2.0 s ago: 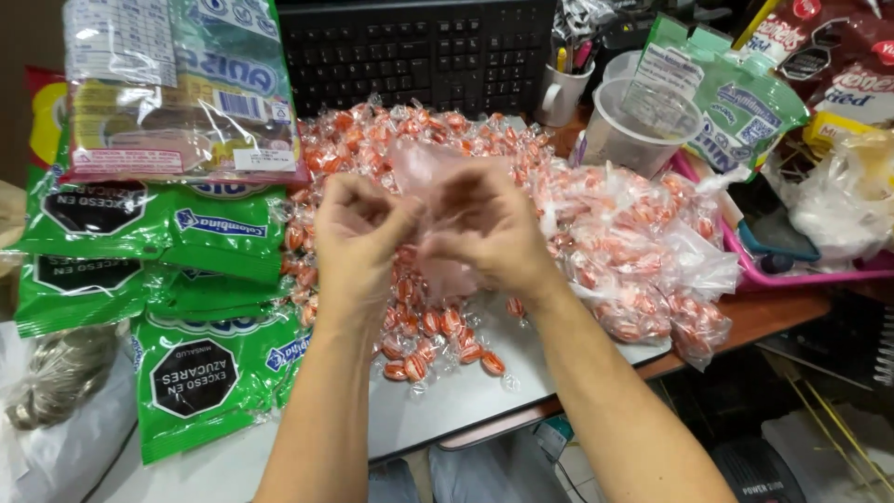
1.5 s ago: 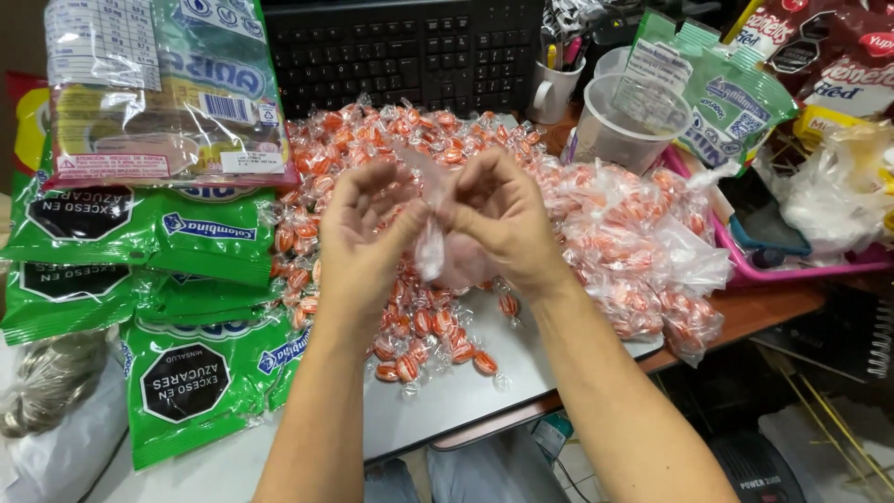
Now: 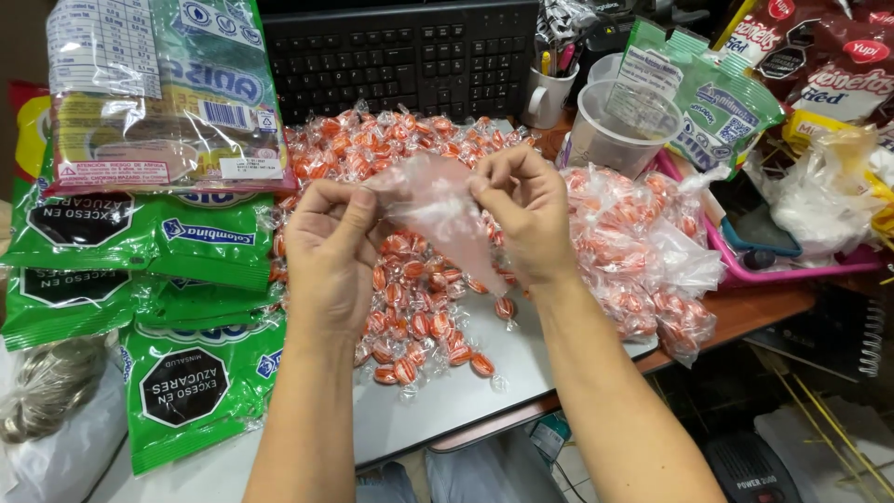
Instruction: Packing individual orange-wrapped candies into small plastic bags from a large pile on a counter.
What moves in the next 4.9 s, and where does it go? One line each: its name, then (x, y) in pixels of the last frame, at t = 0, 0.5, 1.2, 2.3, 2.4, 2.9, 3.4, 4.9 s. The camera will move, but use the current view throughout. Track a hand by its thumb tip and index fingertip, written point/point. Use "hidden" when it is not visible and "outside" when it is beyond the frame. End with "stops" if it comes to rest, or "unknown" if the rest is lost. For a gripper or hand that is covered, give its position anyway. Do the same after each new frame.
small clear plastic bag: (436, 210) (431, 201) (446, 201) (426, 204) (425, 210) (420, 210) (423, 222) (423, 214)
left hand: (365, 188)/(363, 195) (404, 217)/(362, 198) (391, 222)/(424, 234) (405, 225)/(402, 175) (418, 227)/(410, 172) (426, 244)/(401, 172) (427, 237)/(404, 172) (419, 234)/(400, 161)
right hand: (472, 180)/(501, 187) (449, 192)/(469, 155) (480, 194)/(488, 165) (452, 210)/(468, 166) (416, 211)/(414, 179) (519, 299)/(526, 283) (519, 251)/(523, 242) (480, 275)/(488, 256)

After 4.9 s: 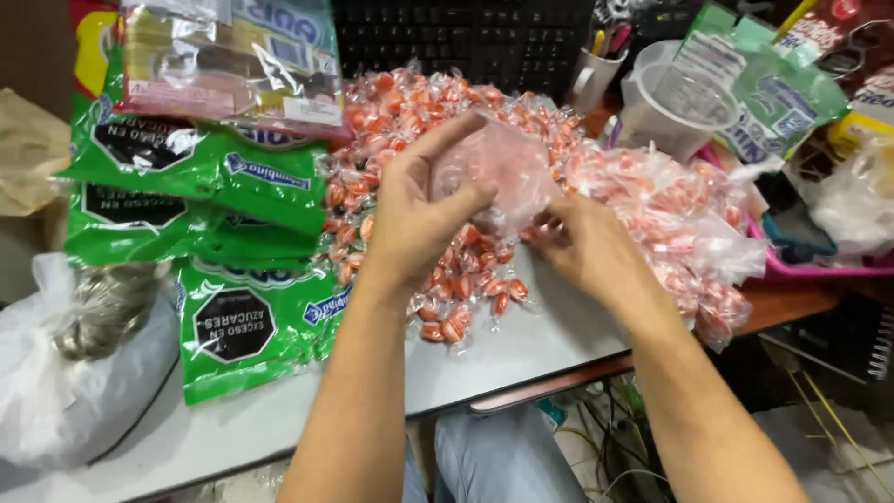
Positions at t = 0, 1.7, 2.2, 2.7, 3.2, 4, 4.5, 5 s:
orange wrapped candy: hidden hidden hidden (520, 345) (520, 345) (576, 232) hidden hidden
left hand: (491, 194)/(479, 119) (464, 169)/(472, 104) (479, 180)/(483, 109) (485, 191)/(486, 116) (489, 188)/(492, 114) (485, 193)/(490, 120) (487, 190)/(493, 114) (492, 197)/(495, 124)
right hand: (527, 247)/(534, 230) (772, 397)/(778, 302) (540, 282)/(539, 280) (534, 225)/(524, 203) (564, 185)/(573, 174) (553, 235)/(574, 242) (571, 237)/(567, 237) (581, 159)/(591, 132)

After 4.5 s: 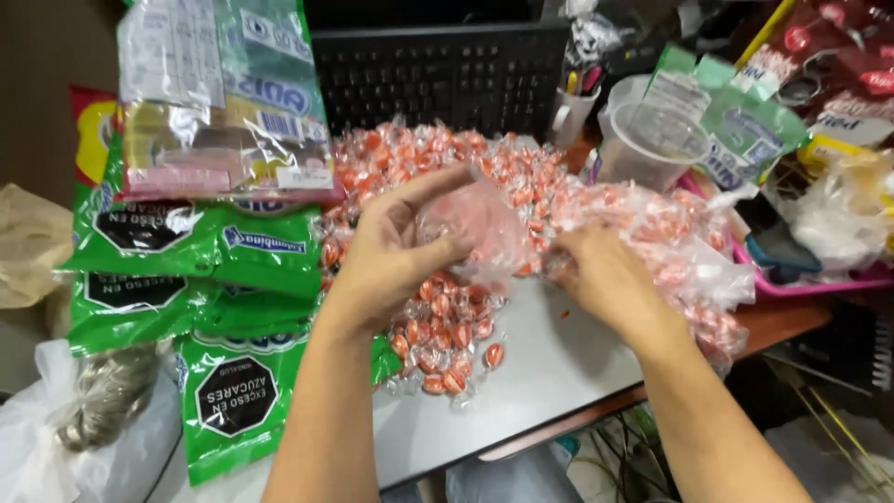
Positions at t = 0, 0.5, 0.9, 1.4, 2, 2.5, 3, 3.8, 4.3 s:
left hand: (472, 245)/(473, 171) (478, 250)/(475, 178) (476, 249)/(472, 174) (483, 248)/(480, 175) (473, 250)/(472, 174) (475, 245)/(472, 172) (470, 240)/(463, 167) (473, 239)/(460, 165) (471, 240)/(456, 161)
right hand: (560, 271)/(557, 271) (558, 208)/(566, 184) (545, 269)/(543, 260) (532, 201)/(540, 189) (577, 262)/(567, 264) (532, 205)/(530, 189) (503, 235)/(493, 224) (478, 204)/(468, 171) (547, 288)/(533, 262)

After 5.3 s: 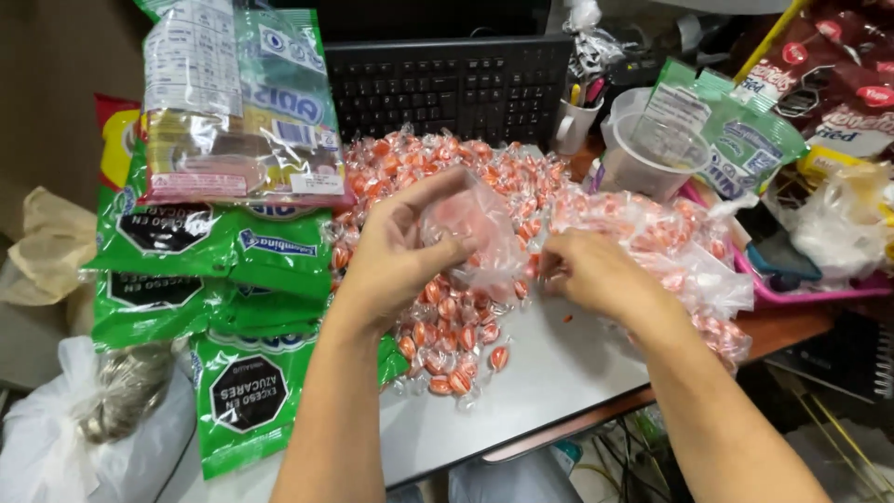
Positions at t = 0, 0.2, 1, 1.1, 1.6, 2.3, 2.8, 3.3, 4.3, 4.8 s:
right hand: (555, 285)/(552, 279) (571, 262)/(550, 257) (579, 263)/(560, 262) (568, 227)/(559, 223) (524, 256)/(509, 232) (493, 172)/(475, 116) (534, 249)/(537, 239) (522, 235)/(521, 228) (515, 236)/(505, 230) (498, 154)/(493, 114)

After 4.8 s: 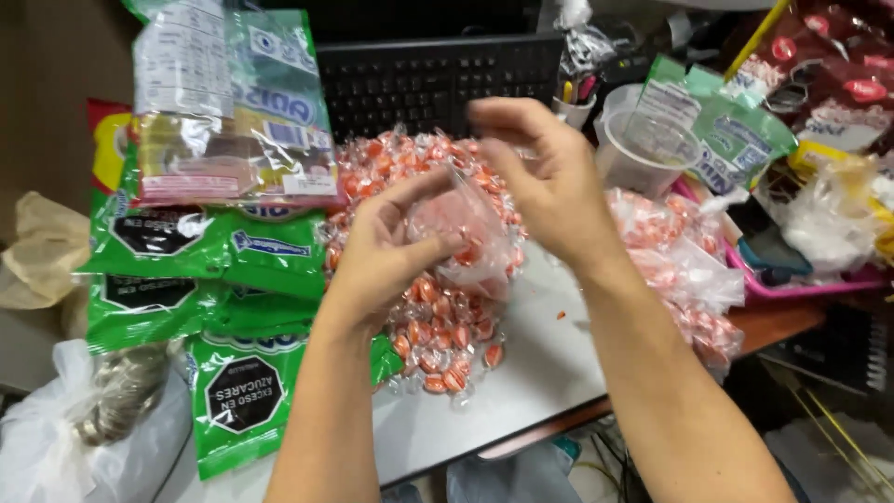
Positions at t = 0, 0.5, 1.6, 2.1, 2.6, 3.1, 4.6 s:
orange wrapped candy: hidden hidden (545, 275) (545, 275) (545, 275) (506, 196) hidden
left hand: (465, 245)/(454, 173) (464, 248)/(455, 174) (451, 229)/(435, 166) (461, 234)/(445, 171) (450, 234)/(427, 173) (457, 230)/(432, 174) (449, 232)/(431, 178)
right hand: (486, 156)/(480, 117) (530, 256)/(531, 245) (507, 187)/(503, 179) (467, 217)/(465, 203) (525, 278)/(511, 242) (485, 218)/(515, 206) (504, 197)/(538, 189)

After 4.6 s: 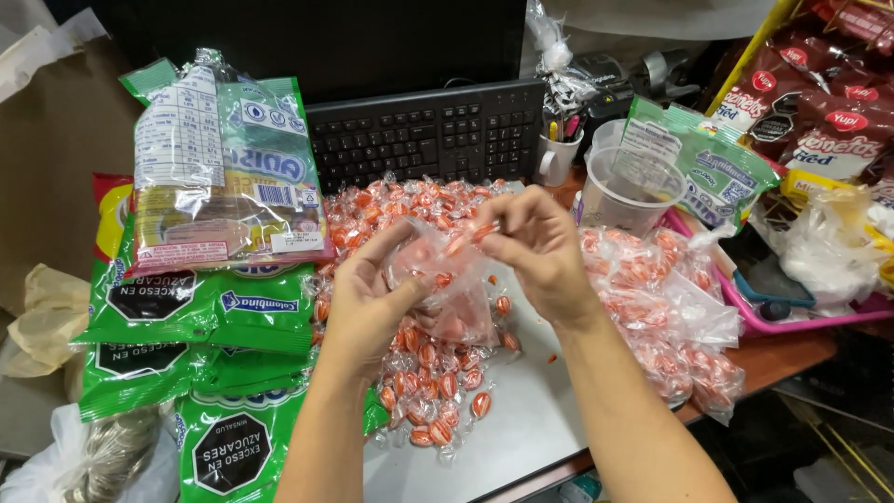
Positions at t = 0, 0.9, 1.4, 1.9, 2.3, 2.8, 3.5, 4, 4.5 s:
small clear plastic bag: (444, 284) (443, 282) (451, 284) (445, 285) (445, 290) (461, 257) (444, 286) (368, 240) (391, 249)
left hand: (428, 279)/(411, 226) (421, 278)/(401, 221) (443, 290)/(429, 229) (421, 279)/(402, 222) (428, 278)/(412, 225) (422, 261)/(414, 241) (380, 245)/(481, 275) (398, 246)/(404, 243) (405, 247)/(418, 252)
right hand: (479, 244)/(512, 235) (505, 313)/(501, 290) (479, 229)/(503, 216) (488, 253)/(486, 248) (446, 263)/(440, 229) (508, 206)/(506, 199) (429, 284)/(430, 293) (442, 293)/(430, 276) (472, 221)/(447, 238)

